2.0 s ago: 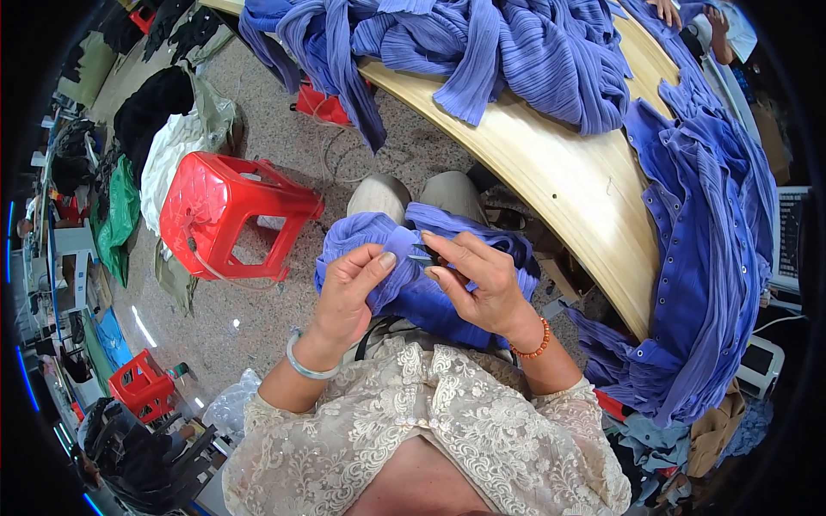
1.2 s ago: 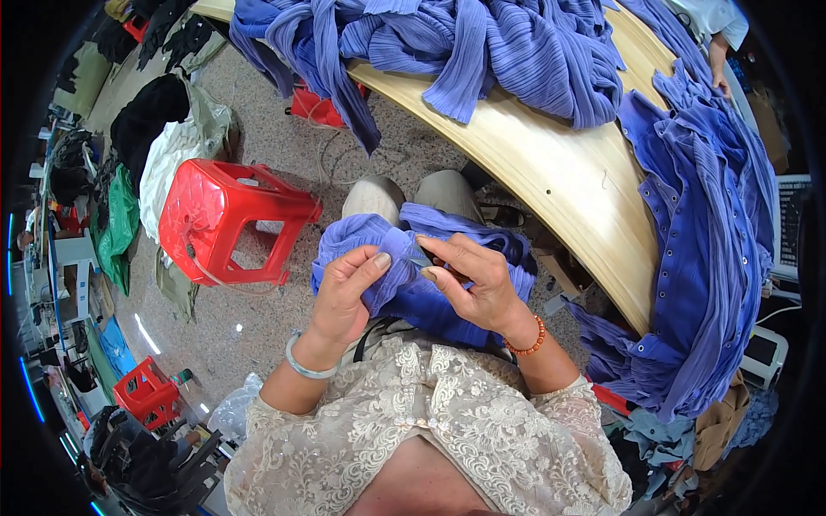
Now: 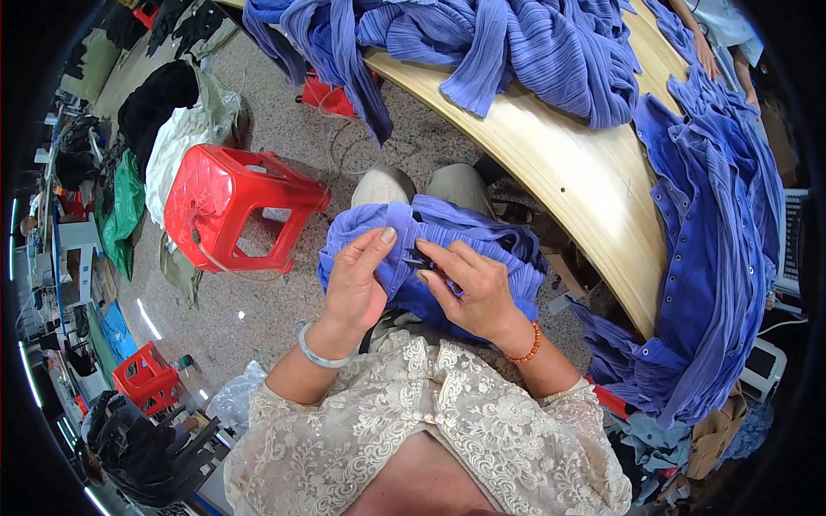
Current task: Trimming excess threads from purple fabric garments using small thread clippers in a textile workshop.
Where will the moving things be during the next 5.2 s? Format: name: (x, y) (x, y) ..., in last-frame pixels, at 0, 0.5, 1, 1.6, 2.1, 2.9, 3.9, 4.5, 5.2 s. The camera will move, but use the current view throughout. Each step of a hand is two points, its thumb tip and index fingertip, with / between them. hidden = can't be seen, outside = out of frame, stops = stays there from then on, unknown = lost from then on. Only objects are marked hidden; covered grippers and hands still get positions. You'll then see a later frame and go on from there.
purple pleated garment: (407, 263) (409, 255) (416, 258) (427, 260) (424, 256) (419, 265) (414, 261) (418, 256) (424, 257)
small black thread clippers: (423, 262) (449, 246) (456, 248) (466, 226) (466, 214) (446, 248) (451, 264) (440, 270) (442, 268)
left hand: (388, 234)/(399, 226) (395, 238)/(409, 232) (397, 236)/(411, 229) (403, 255)/(411, 253) (397, 256)/(410, 260) (402, 257)/(415, 237) (408, 254)/(411, 252) (417, 262)/(418, 253) (417, 266)/(421, 256)
right hand: (427, 275)/(425, 244) (415, 266)/(431, 244) (435, 244)/(426, 245) (434, 231)/(438, 239) (433, 213)/(438, 220) (419, 254)/(427, 248) (426, 264)/(426, 261) (429, 270)/(432, 257) (454, 282)/(454, 251)

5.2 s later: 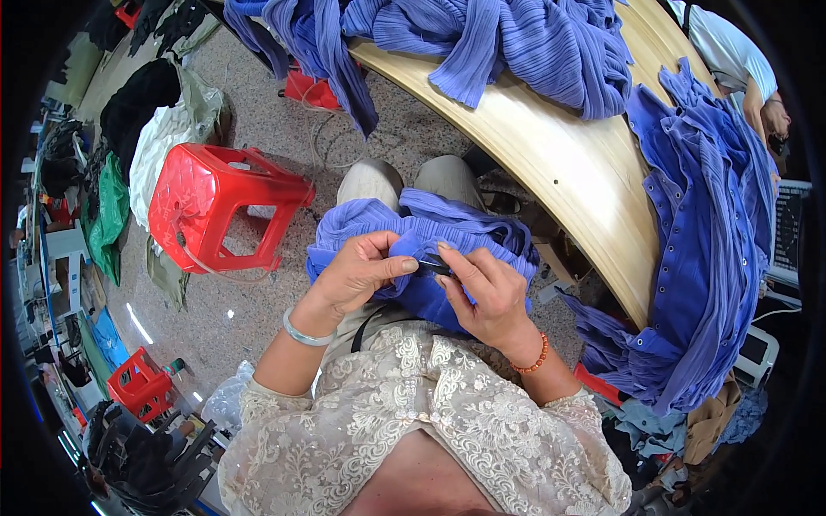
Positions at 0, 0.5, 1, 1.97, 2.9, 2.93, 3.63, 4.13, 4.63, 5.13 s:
purple pleated garment: (416, 253) (420, 256) (418, 257) (419, 259) (414, 259) (414, 259) (415, 262) (414, 262) (431, 262) (431, 263)
small black thread clippers: (435, 264) (441, 262) (437, 258) (434, 248) (435, 258) (435, 259) (430, 257) (426, 257) (470, 233) (456, 224)
left hand: (409, 263)/(413, 252) (398, 244)/(412, 243) (402, 246)/(415, 243) (404, 248)/(418, 240) (393, 233)/(409, 228) (393, 235)/(409, 229) (396, 236)/(410, 231) (398, 238)/(412, 233) (408, 249)/(421, 244) (404, 246)/(416, 248)
right hand: (448, 278)/(447, 247) (444, 276)/(447, 246) (440, 272)/(444, 241) (436, 261)/(441, 230) (437, 271)/(433, 244) (436, 271)/(433, 244) (435, 268)/(433, 240) (433, 266)/(427, 245) (442, 236)/(437, 202) (445, 243)/(440, 249)

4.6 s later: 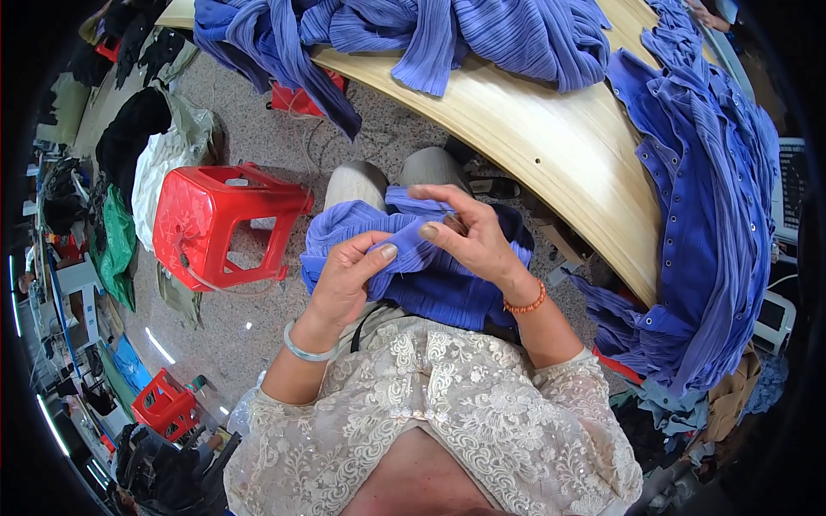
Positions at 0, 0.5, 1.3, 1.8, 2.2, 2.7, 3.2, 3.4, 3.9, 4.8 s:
small black thread clippers: (453, 224) (436, 218) (415, 263) (426, 284) (434, 274) (421, 251) (421, 252) (423, 254) (421, 252) (449, 248)
left hand: (391, 248)/(404, 242) (385, 245)/(400, 245) (384, 236)/(404, 240) (381, 235)/(399, 239) (373, 230)/(393, 228) (384, 235)/(405, 232) stops
right hand: (423, 231)/(417, 196) (426, 238)/(423, 245) (433, 249)/(414, 239) (439, 270)/(428, 263) (426, 292)/(429, 267) (418, 269)/(427, 245) (418, 264)/(425, 247) (420, 267)/(426, 249) (418, 264)/(424, 247) (426, 263)/(439, 245)

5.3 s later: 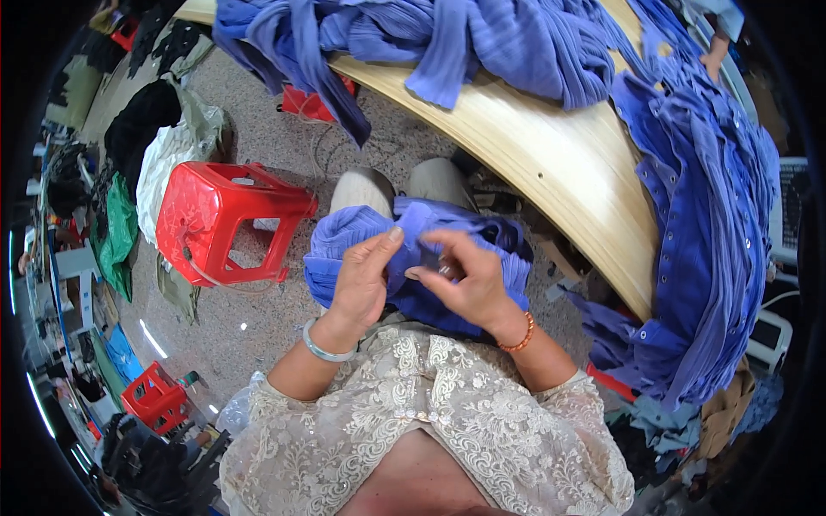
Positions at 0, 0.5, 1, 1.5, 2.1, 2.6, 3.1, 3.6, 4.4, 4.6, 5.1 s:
purple pleated garment: (408, 262) (383, 263) (370, 289) (380, 299) (389, 289) (386, 286) (388, 285) (387, 284) (402, 284) (403, 284) (394, 287)
small black thread clippers: (440, 263) (429, 246) (415, 224) (431, 222) (473, 181) (430, 273) (410, 287) (407, 276) (436, 240) (437, 234) (411, 266)
left hand: (393, 234)/(410, 238) (425, 238)/(430, 245) (363, 298)/(364, 272) (358, 323)/(371, 319) (360, 312)/(373, 297) (358, 294)/(371, 285) (364, 293)/(378, 284) (370, 292)/(386, 282) (379, 301)/(384, 284) (375, 295)/(384, 285) (365, 280)/(379, 268)
right hand: (426, 266)/(433, 242) (432, 245)/(437, 209) (393, 234)/(400, 233) (402, 237)/(398, 234) (433, 192)/(430, 189) (424, 277)/(411, 246) (416, 300)/(398, 270) (416, 284)/(403, 259) (410, 252)/(418, 253) (410, 244)/(416, 244) (417, 281)/(411, 249)

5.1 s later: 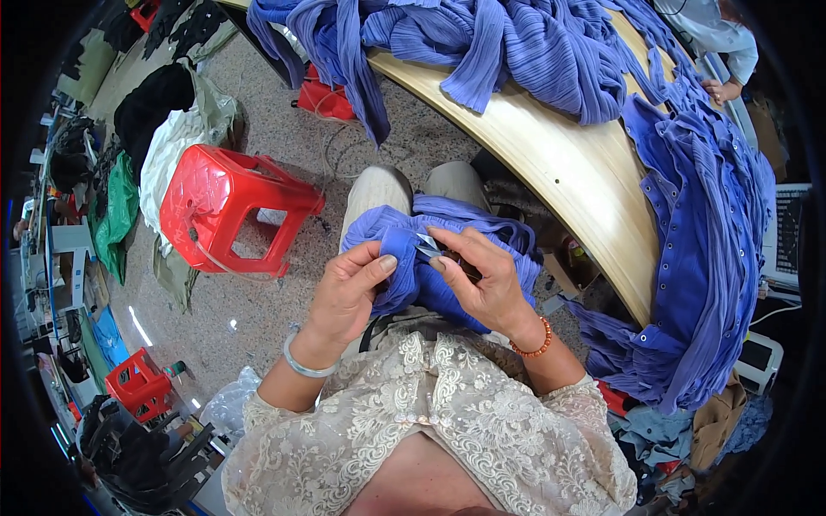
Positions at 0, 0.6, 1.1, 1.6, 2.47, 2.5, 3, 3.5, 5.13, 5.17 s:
small black thread clippers: (432, 248) (431, 257) (420, 265) (426, 267) (424, 258) (427, 257) (438, 253) (463, 247) (429, 258) (429, 258)
left hand: (388, 258)/(402, 248) (388, 256)/(399, 247) (387, 253)/(398, 245) (391, 252)/(402, 243) (394, 253)/(406, 243) (394, 253)/(406, 243) (408, 246)/(425, 246) (412, 272)/(410, 243) (394, 266)/(413, 263) (395, 267)/(412, 263)
right hand: (438, 263)/(434, 231) (436, 272)/(438, 240) (427, 280)/(425, 250) (425, 283)/(428, 251) (432, 270)/(431, 248) (435, 268)/(433, 246) (444, 258)/(443, 240) (436, 254)/(446, 257) (432, 275)/(431, 240) (431, 275)/(430, 240)

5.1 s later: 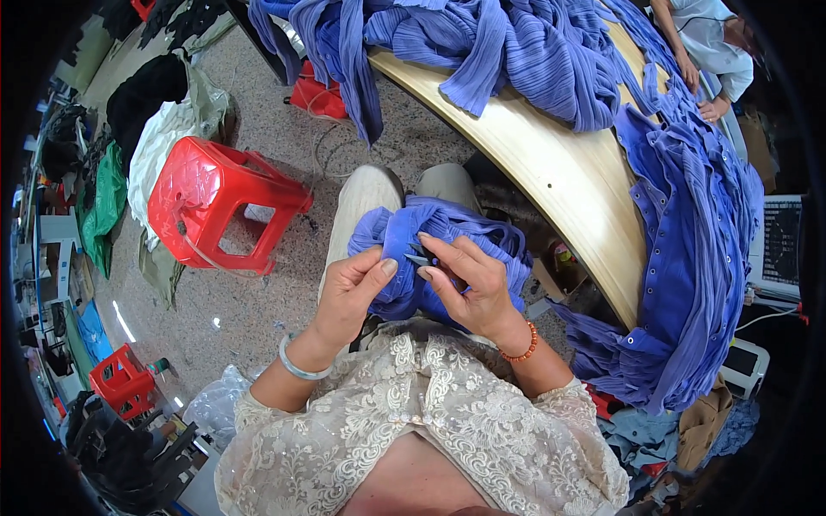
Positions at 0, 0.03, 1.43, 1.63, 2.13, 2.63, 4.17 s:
purple pleated garment: (413, 264) (413, 265) (417, 261) (415, 261) (414, 250) (417, 250) (422, 248)
small black thread clippers: (425, 257) (425, 257) (427, 245) (423, 255) (418, 268) (420, 275) (415, 270)
left hand: (390, 264)/(409, 261) (390, 265)/(408, 262) (394, 270)/(410, 252) (391, 265)/(408, 249) (382, 251)/(404, 244) (382, 247)/(404, 242) (388, 248)/(411, 244)
right hand: (427, 274)/(428, 239) (427, 274)/(427, 239) (433, 262)/(433, 234) (428, 268)/(429, 237) (424, 284)/(425, 252) (423, 291)/(422, 262) (426, 283)/(422, 259)

